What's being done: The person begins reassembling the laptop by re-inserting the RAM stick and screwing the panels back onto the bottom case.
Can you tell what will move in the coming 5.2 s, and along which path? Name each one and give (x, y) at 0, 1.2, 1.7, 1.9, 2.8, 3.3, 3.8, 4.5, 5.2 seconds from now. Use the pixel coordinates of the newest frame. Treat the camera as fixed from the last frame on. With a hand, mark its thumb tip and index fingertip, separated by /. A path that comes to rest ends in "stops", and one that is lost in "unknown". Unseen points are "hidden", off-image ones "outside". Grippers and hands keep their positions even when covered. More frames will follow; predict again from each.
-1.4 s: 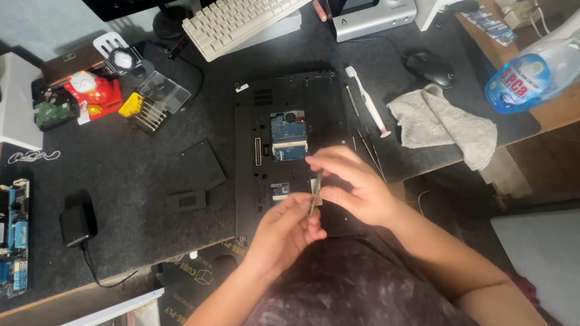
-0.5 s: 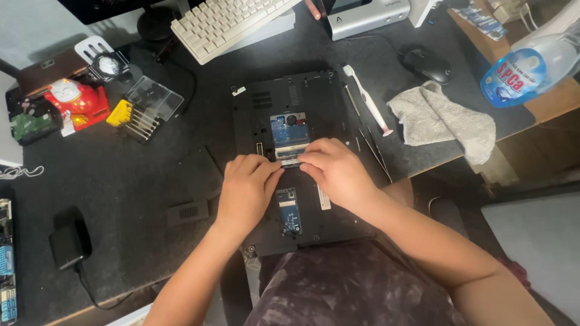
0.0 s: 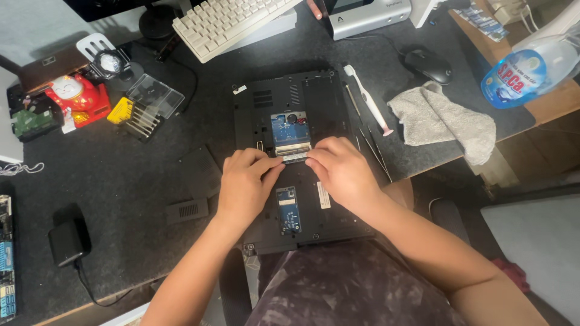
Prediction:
black vented cover panel: (197, 172) (197, 172) (197, 172) (197, 172) (197, 172) (197, 172) (197, 172) (206, 169) (284, 139)
left hand: (280, 166)/(280, 163) (278, 163)/(277, 153) (282, 160)/(279, 150) (282, 152)/(280, 147) (266, 152)/(260, 148) (199, 192)/(190, 190) (190, 227)/(169, 204) (221, 189)/(186, 150) (285, 126)/(286, 97)
right hand: (310, 159)/(309, 157) (306, 157)/(306, 152) (304, 155)/(304, 139) (316, 125)/(314, 120) (313, 134)/(312, 124) (292, 159)/(298, 125) (293, 161)/(297, 127) (330, 113)/(327, 106) (292, 132)/(287, 114)

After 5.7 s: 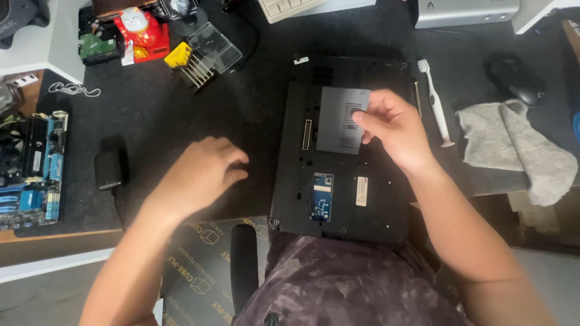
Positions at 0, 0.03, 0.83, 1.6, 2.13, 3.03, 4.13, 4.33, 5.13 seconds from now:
silver precision screwdriver: (418, 96) (418, 96) (418, 96) (418, 96) (418, 96) (425, 98) (358, 72) stops
left hand: (246, 173)/(244, 164) (245, 179)/(242, 168) (244, 181)/(240, 177) (267, 163)/(264, 157) (308, 123)/(305, 121) (332, 94)/(332, 90) (330, 97)/(330, 94) (328, 96)/(328, 94) (323, 104)/(322, 103)
right hand: (356, 116)/(359, 100) (355, 116)/(359, 98) (361, 119)/(368, 91) (357, 118)/(364, 91) (352, 123)/(351, 110) (421, 82)/(424, 77) (361, 74)/(357, 74) stops

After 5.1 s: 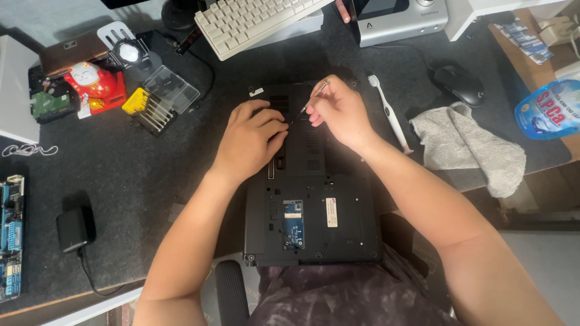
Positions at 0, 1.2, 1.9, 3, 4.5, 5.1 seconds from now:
left hand: (284, 132)/(282, 131) (292, 142)/(288, 126) stops

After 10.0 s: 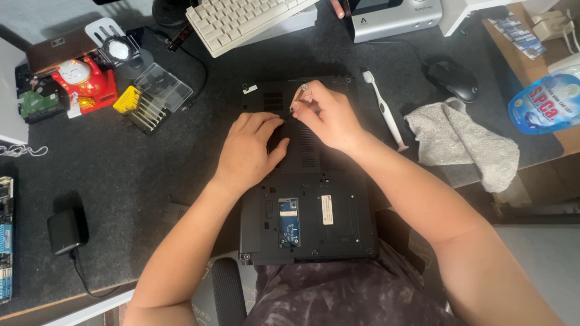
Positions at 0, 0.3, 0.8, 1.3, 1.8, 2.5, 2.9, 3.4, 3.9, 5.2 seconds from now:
silver precision screwdriver: (296, 101) (298, 99) (297, 101) (300, 99) (298, 100) (299, 99) (298, 99) (297, 100) (287, 105) (274, 111)
right hand: (295, 105)/(300, 104) (295, 103)/(301, 104) (296, 106)/(301, 107) (297, 102)/(302, 104) (296, 105)/(302, 106) (298, 101)/(302, 104) (297, 103)/(300, 106) (296, 104)/(301, 107) (282, 110)/(292, 107) (284, 114)/(274, 106)

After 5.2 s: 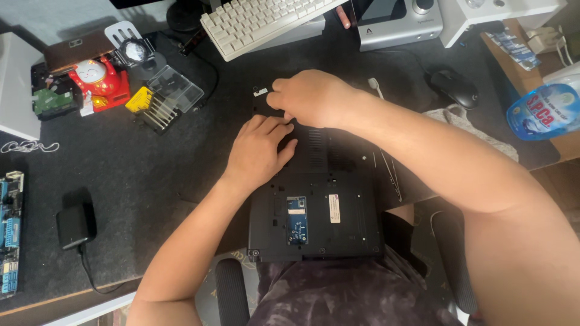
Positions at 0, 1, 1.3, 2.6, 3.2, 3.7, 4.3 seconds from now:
silver precision screwdriver: (285, 114) (325, 107) (323, 111) (321, 117) (320, 117) (320, 118) (325, 110)
left hand: (294, 142)/(290, 130) (336, 188)/(328, 142) (338, 191)/(328, 142) (336, 193)/(326, 146) (335, 193)/(326, 146) (337, 193)/(327, 146) (208, 181)/(210, 158)
right hand: (294, 117)/(285, 109) (323, 96)/(337, 94) (321, 103)/(334, 100) (316, 117)/(329, 100) (318, 115)/(330, 101) (312, 118)/(325, 102) (335, 113)/(343, 106)

